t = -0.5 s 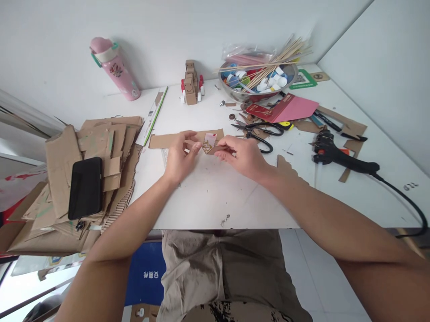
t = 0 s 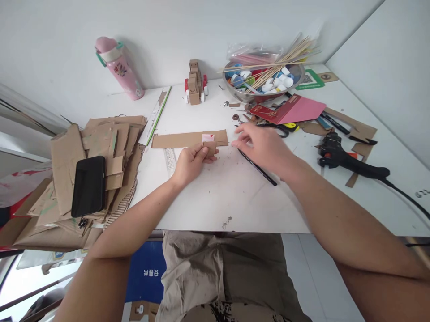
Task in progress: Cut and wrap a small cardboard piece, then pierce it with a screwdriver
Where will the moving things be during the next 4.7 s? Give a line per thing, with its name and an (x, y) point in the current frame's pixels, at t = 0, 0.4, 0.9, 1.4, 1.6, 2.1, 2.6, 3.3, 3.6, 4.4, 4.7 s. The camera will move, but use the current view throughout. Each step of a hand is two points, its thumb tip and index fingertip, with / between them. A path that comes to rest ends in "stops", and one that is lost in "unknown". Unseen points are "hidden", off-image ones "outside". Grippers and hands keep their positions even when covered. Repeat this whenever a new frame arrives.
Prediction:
small folded cardboard piece with red and white print: (209, 146) (200, 141) (201, 125) (199, 126) (200, 126) (200, 125) (199, 125) (199, 124) (198, 123) (196, 120) (194, 119)
black scissors: (265, 127) (259, 121) (248, 111) (219, 137) (220, 139) (219, 140) (220, 141) (219, 141) (218, 140) (218, 144) (207, 141)
left hand: (209, 147)/(213, 154) (198, 140)/(200, 146) (200, 123)/(203, 130) (197, 126)/(204, 125) (198, 124)/(205, 121) (198, 126)/(208, 127) (198, 125)/(206, 129) (199, 122)/(205, 129) (198, 123)/(205, 127) (197, 121)/(205, 128) (196, 121)/(204, 125)

